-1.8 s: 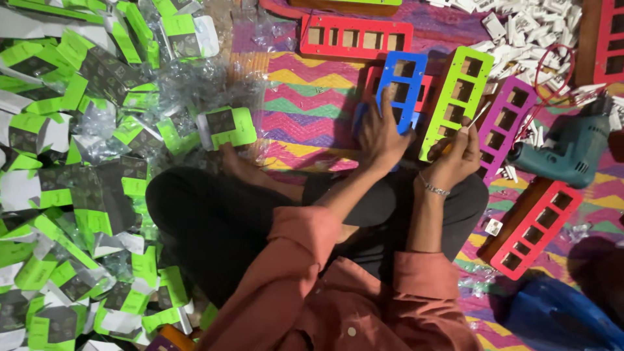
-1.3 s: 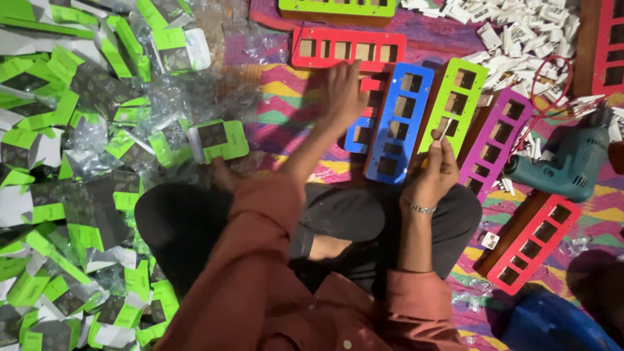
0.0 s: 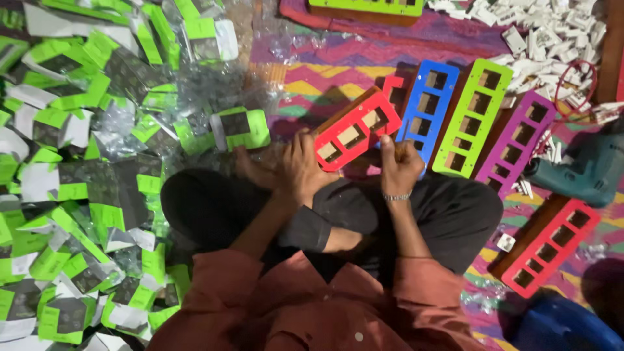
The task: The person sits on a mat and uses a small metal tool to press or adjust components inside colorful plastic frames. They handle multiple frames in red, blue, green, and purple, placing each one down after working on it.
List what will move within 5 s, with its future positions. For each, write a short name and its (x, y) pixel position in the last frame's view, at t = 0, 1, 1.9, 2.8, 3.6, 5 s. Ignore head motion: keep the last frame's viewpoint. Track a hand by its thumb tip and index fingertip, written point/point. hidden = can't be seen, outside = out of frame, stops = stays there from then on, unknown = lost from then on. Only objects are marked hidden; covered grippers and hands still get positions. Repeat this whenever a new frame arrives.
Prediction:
long red switch box frame: (343, 139) (315, 141) (293, 156) (295, 156) (302, 152) (296, 153)
small metal screwdriver: (386, 135) (396, 137) (359, 150) (344, 150) (349, 152) (356, 166)
left hand: (335, 169)/(312, 131) (322, 168)/(300, 136) (326, 147)/(337, 115) (329, 146)/(336, 118) (337, 154)/(322, 128) (343, 159)/(311, 131)
right hand: (387, 137)/(397, 159) (383, 139)/(383, 142) (362, 158)/(361, 147) (350, 163)/(346, 148) (352, 156)/(343, 158) (362, 173)/(354, 159)

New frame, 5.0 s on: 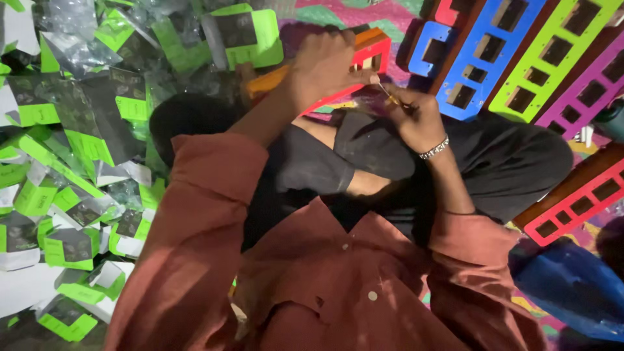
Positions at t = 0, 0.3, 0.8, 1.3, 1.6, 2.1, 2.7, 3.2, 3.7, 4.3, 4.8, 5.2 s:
long red switch box frame: (322, 76) (321, 78) (319, 80) (317, 82) (320, 80) (358, 78) (352, 116) (347, 159) (344, 233) (328, 164) (325, 147) (317, 141)
small metal screwdriver: (390, 96) (388, 97) (403, 82) (384, 76) (385, 75) (464, 50) (454, 51) (449, 73) hidden hidden (428, 115) (418, 116)
left hand: (376, 86)/(337, 45) (371, 92)/(332, 51) (372, 86)/(347, 56) (360, 85)/(343, 70) (356, 84)/(340, 67) (379, 74)/(361, 9) (408, 111)/outside (408, 161)/outside unknown
right hand: (396, 105)/(389, 87) (400, 111)/(389, 95) (410, 95)/(404, 90) (391, 86)/(389, 75) (392, 85)/(389, 80) (460, 58)/(459, 51) (455, 52)/(449, 45) (459, 50)/(453, 46) (454, 57)/(458, 47) (485, 93)/(508, 67) (429, 140)/(441, 116) (421, 143)/(430, 119)

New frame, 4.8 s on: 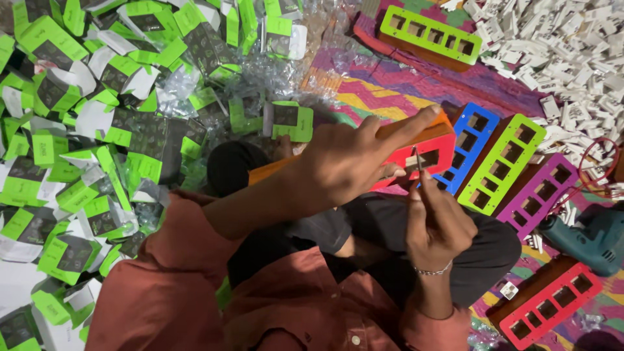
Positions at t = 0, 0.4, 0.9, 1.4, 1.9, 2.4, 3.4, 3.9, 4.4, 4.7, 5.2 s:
long red switch box frame: (359, 161) (353, 160) (337, 156) (336, 150) (337, 148) (336, 161) (327, 160) (321, 156) (334, 166) stops
small metal screwdriver: (420, 171) (414, 169) (408, 168) (405, 160) (409, 159) (393, 162) (362, 161) (367, 159) (372, 161) stops
left hand: (402, 172)/(423, 124) (393, 161)/(422, 120) (368, 136)/(405, 121) (362, 129)/(404, 112) (364, 130)/(411, 108) (362, 152)/(387, 113) (355, 163)/(360, 130) (345, 157)/(341, 130) (355, 165)/(355, 132) (362, 165)/(361, 137) (361, 166)/(360, 137)
right hand: (421, 189)/(429, 171) (415, 190)/(421, 170) (407, 196)/(413, 178) (405, 185)/(408, 176) (409, 182)/(412, 172) (400, 180)/(397, 166) (364, 166)/(363, 163) (367, 156)/(362, 154) (374, 169)/(371, 165) stops

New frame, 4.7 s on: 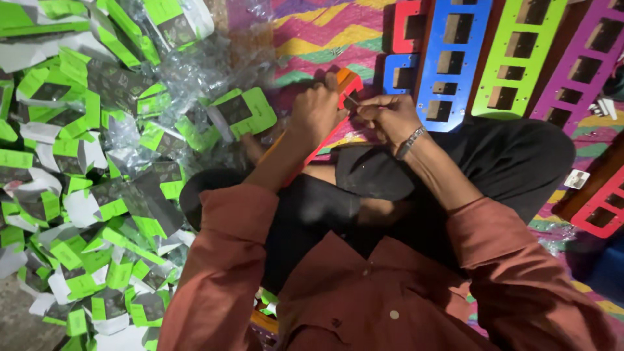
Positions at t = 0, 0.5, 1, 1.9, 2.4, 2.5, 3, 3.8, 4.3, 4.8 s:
long red switch box frame: (318, 127) (316, 126) (314, 125) (315, 120) (312, 113) (313, 112) (311, 115) (315, 120) stops
small metal screwdriver: (357, 104) (358, 103) (361, 103) (361, 96) (354, 91) (355, 89) (353, 92) (362, 91) stops
left hand: (347, 112)/(329, 82) (347, 113)/(329, 82) (345, 115)/(328, 81) (345, 109)/(329, 74) (347, 103)/(329, 65) (346, 103)/(327, 68) (339, 100)/(331, 73) (341, 81)/(349, 67) (346, 91)/(342, 62) (345, 91)/(335, 77)
right hand: (360, 110)/(358, 107) (362, 111)/(359, 109) (367, 106)/(365, 101) (357, 107)/(364, 102) (363, 95)/(350, 91) (366, 96)/(353, 93) (358, 112)/(359, 84) (374, 88)/(362, 92) (373, 96)/(371, 88) (369, 96)/(360, 98)

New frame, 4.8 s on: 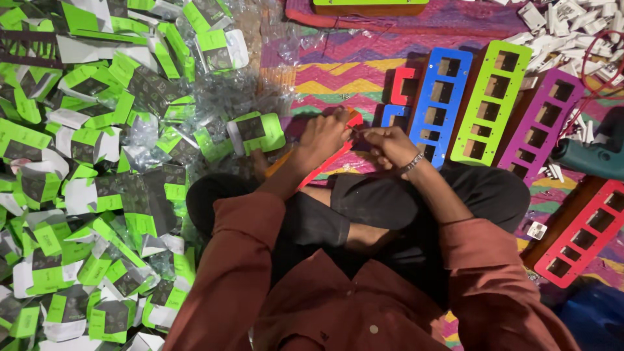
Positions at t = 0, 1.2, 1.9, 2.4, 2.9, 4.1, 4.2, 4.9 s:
right hand: (367, 137)/(359, 138) (365, 142)/(362, 134) (370, 146)/(365, 135) (372, 139)/(369, 133) (368, 142)/(367, 136) (366, 144)/(365, 155) (364, 143)/(369, 156) (369, 142)/(362, 138)

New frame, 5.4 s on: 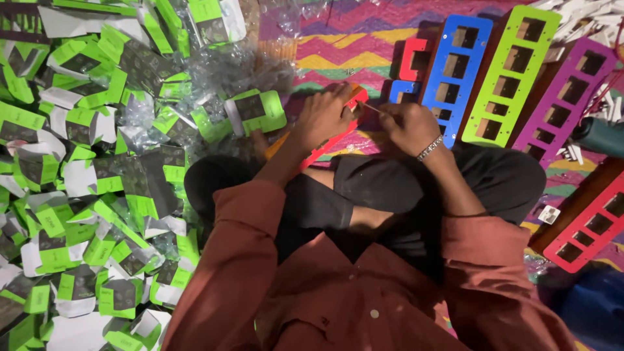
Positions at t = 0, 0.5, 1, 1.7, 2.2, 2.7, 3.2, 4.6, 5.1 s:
small metal screwdriver: (377, 110) (372, 114) (372, 114) (365, 114) stops
right hand: (384, 117)/(383, 110) (377, 120)/(376, 111) (377, 119)/(377, 111) (370, 120)/(370, 111) (367, 121)/(363, 109) (368, 125)/(362, 108) (376, 126)/(368, 113) (367, 119)/(360, 106) (362, 126)/(359, 115)

